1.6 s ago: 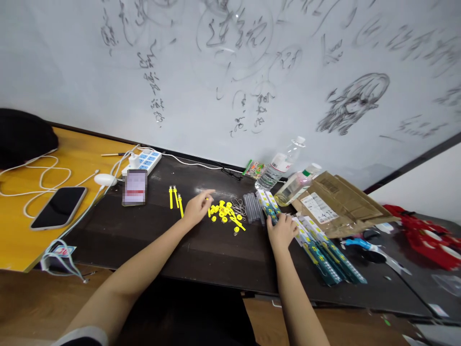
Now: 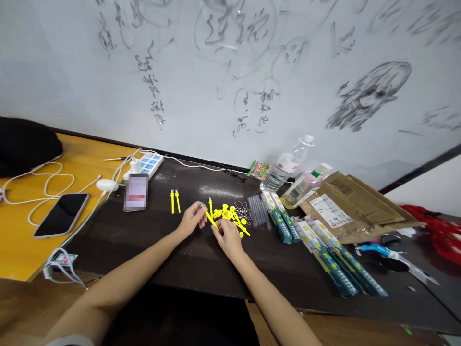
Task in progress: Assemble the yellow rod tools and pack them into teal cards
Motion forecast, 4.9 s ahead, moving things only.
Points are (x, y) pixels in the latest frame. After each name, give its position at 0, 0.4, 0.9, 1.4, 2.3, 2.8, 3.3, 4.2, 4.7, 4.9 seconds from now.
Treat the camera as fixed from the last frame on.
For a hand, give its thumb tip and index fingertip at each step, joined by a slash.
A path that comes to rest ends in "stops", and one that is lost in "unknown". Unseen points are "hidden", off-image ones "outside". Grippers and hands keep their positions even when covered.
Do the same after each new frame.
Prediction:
left hand: (206, 207)/(206, 210) (202, 204)/(202, 204) (210, 217)/(214, 215) (211, 219)/(215, 216) (212, 224)/(216, 221) (212, 226)/(215, 225) (211, 227)/(217, 219) (205, 218)/(211, 214) (210, 218)/(213, 217) (211, 220)/(214, 218)
right hand: (213, 226)/(216, 229) (219, 223)/(218, 224) (235, 217)/(233, 215) (247, 230)/(242, 229) (230, 223)/(229, 223) (219, 223)/(220, 219) (220, 227)/(216, 220) (246, 212)/(244, 213) (253, 215)/(250, 216) (253, 215)/(249, 216)

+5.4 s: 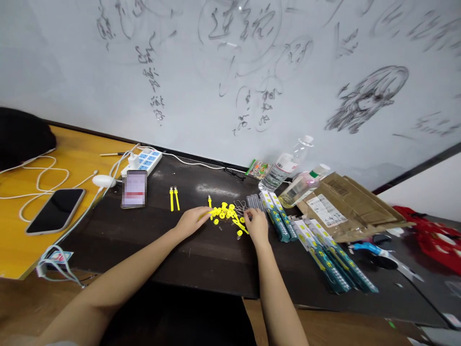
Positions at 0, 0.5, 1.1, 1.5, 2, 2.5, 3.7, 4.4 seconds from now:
left hand: (210, 215)/(214, 213) (206, 206)/(208, 211) (204, 206)/(206, 211) (204, 207)/(206, 211) (205, 208)/(206, 213) (212, 219)/(212, 223) stops
right hand: (247, 214)/(245, 215) (248, 204)/(248, 203) (244, 203)/(246, 202) (242, 205)/(244, 201) (246, 196)/(249, 199) (215, 215)/(221, 216) (218, 213)/(219, 216) (216, 214)/(220, 220)

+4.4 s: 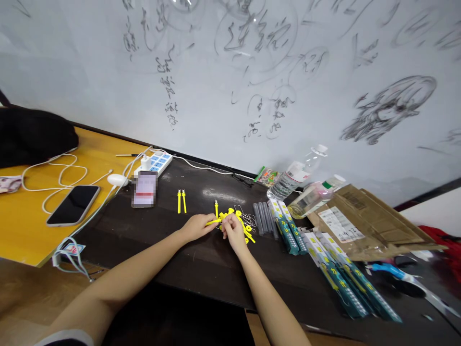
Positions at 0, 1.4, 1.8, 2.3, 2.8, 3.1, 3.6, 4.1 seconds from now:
left hand: (218, 224)/(215, 227) (214, 226)/(216, 227) (215, 226)/(215, 230) (216, 225)/(221, 227) (218, 227)/(222, 219) (218, 228)/(222, 220) (218, 227)/(216, 225) (216, 224)/(213, 224)

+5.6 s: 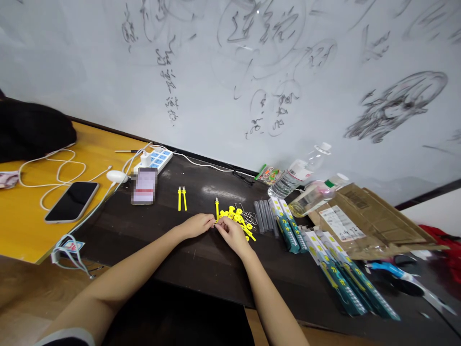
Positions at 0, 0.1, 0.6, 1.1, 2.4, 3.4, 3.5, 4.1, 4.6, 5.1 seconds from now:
left hand: (215, 221)/(213, 228) (215, 221)/(213, 228) (215, 222)/(214, 226) (218, 225)/(216, 226) (217, 227)/(214, 226) (214, 227)/(212, 226) (212, 227)/(212, 226) (213, 228)/(211, 229) (219, 223)/(221, 224) (224, 227)/(216, 224)

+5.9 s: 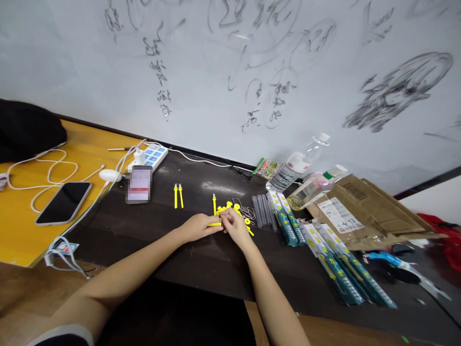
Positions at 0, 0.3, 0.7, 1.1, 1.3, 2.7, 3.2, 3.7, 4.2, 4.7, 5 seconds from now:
yellow plastic rod: (214, 225) (213, 220) (213, 219) (212, 217) (209, 202) (205, 209) (211, 216) (210, 211) (211, 213) stops
small metal hook: hidden hidden hidden hidden hidden hidden (210, 237) (200, 235) stops
left hand: (221, 229)/(219, 228) (218, 222)/(214, 224) (206, 214)/(215, 213) (207, 212)/(213, 206) (206, 202)/(205, 194) (207, 200)/(208, 197) (214, 211)/(215, 205) (210, 211)/(210, 207) (216, 214)/(217, 210) stops

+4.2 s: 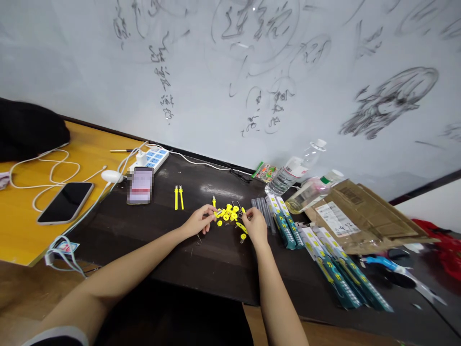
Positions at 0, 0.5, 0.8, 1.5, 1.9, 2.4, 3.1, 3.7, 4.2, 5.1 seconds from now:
yellow plastic rod: (212, 215) (212, 217) (213, 217) (210, 218) (210, 219) (210, 220) (210, 221) (210, 221) (207, 222) (202, 230)
small metal hook: (199, 239) (199, 240) (199, 240) (197, 239) (195, 240) (196, 241) (196, 242) (197, 243) (197, 242) (193, 248)
yellow plastic disc cap: (243, 211) (236, 212) (236, 212) (229, 216) (227, 218) (226, 221) (223, 218) (223, 217) (224, 220) (223, 221)
right hand: (245, 215)/(246, 217) (236, 216)/(237, 210) (237, 216)/(238, 210) (230, 216)/(231, 216) (224, 218)/(226, 219) (223, 220)/(226, 221) (220, 220)/(222, 218) stops

